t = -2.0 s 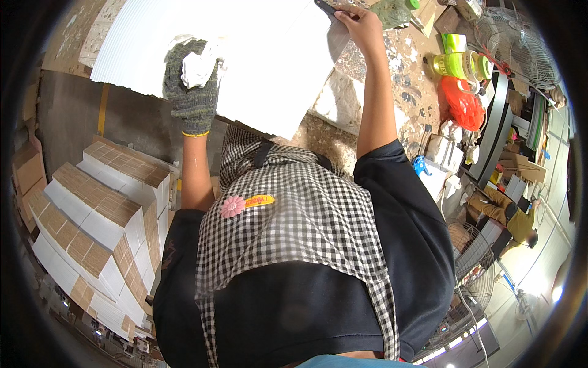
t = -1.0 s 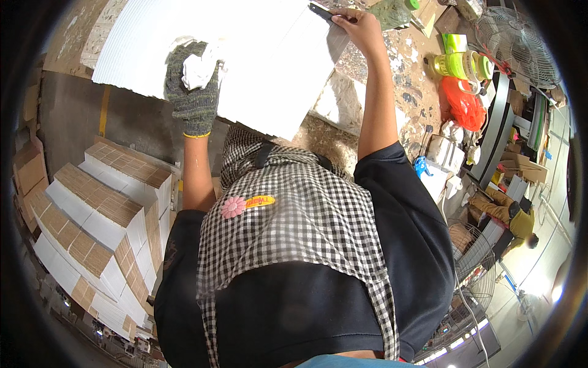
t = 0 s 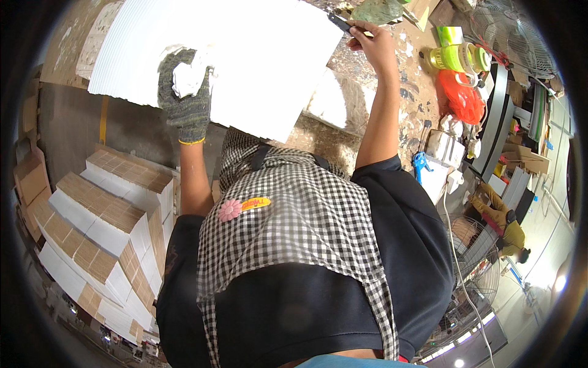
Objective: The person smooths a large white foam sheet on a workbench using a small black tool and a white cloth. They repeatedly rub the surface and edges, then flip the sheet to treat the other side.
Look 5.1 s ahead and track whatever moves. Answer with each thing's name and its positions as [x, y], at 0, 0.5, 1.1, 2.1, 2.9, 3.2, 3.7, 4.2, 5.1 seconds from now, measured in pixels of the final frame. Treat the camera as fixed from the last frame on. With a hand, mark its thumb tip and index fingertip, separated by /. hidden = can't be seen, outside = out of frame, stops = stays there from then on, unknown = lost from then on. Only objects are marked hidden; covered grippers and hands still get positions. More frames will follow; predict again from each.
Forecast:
small black blade tool: [342, 24] [342, 22] [337, 29] [347, 24] [345, 27] [344, 27] [340, 36] [349, 29] [357, 27]
right hand: [353, 28]/[349, 21] [352, 27]/[348, 21] [348, 32]/[346, 26] [357, 29]/[354, 24] [355, 33]/[352, 27] [354, 33]/[351, 27] [352, 38]/[348, 32] [357, 36]/[354, 29] [365, 36]/[363, 30]

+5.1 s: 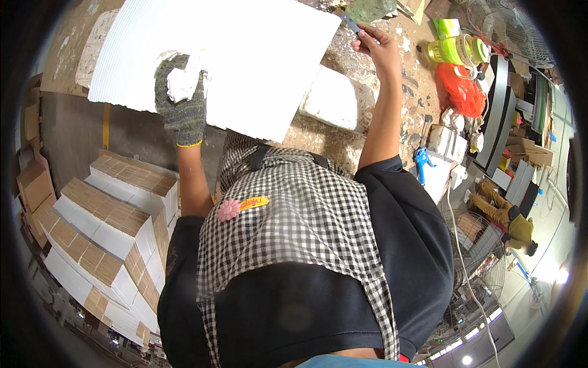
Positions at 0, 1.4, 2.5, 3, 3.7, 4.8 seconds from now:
small black blade tool: [352, 24] [350, 33] [341, 26] [336, 28] [241, 58] [249, 48]
white cloth: [182, 82] [188, 79] [185, 83] [190, 80] [168, 192] [233, 122]
left hand: [197, 71]/[183, 60] [205, 71]/[192, 58] [201, 72]/[186, 60] [205, 70]/[187, 58] [163, 177]/[159, 178] [226, 116]/[212, 92]
right hand: [360, 33]/[358, 26] [359, 41]/[357, 35] [352, 33]/[350, 26] [347, 33]/[344, 28] [256, 59]/[255, 53] [264, 54]/[256, 49]

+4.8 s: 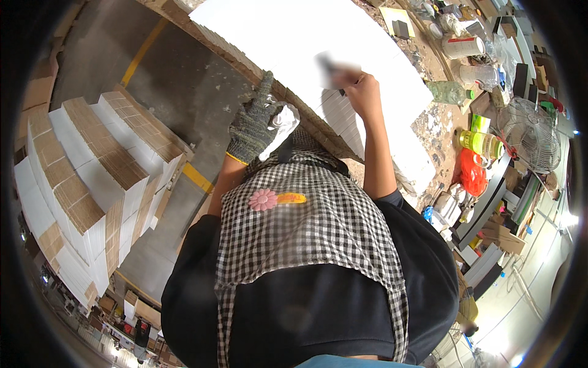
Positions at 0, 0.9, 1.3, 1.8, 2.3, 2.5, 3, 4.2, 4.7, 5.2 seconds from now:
small black blade tool: [330, 69] [320, 75] [311, 80] [308, 84] [309, 84] [304, 84] [301, 57] [299, 99] [311, 84] [290, 103]
white cloth: [283, 126] [282, 121] [278, 118] [281, 117] [282, 118] [282, 116] [267, 117] [286, 111] [287, 115] [286, 118]
left hand: [278, 118]/[278, 90] [283, 113]/[277, 104] [286, 114]/[269, 80] [285, 112]/[278, 98] [287, 114]/[277, 91] [286, 115]/[276, 101] [267, 114]/[259, 102] [292, 114]/[281, 93] [283, 123]/[275, 118] [288, 120]/[277, 111]
right hand: [341, 81]/[336, 73] [322, 85]/[323, 72] [317, 87]/[316, 74] [314, 92]/[313, 77] [312, 93]/[312, 79] [310, 97]/[309, 84] [304, 65]/[305, 53] [312, 103]/[309, 89] [316, 100]/[314, 84] [304, 113]/[299, 98]

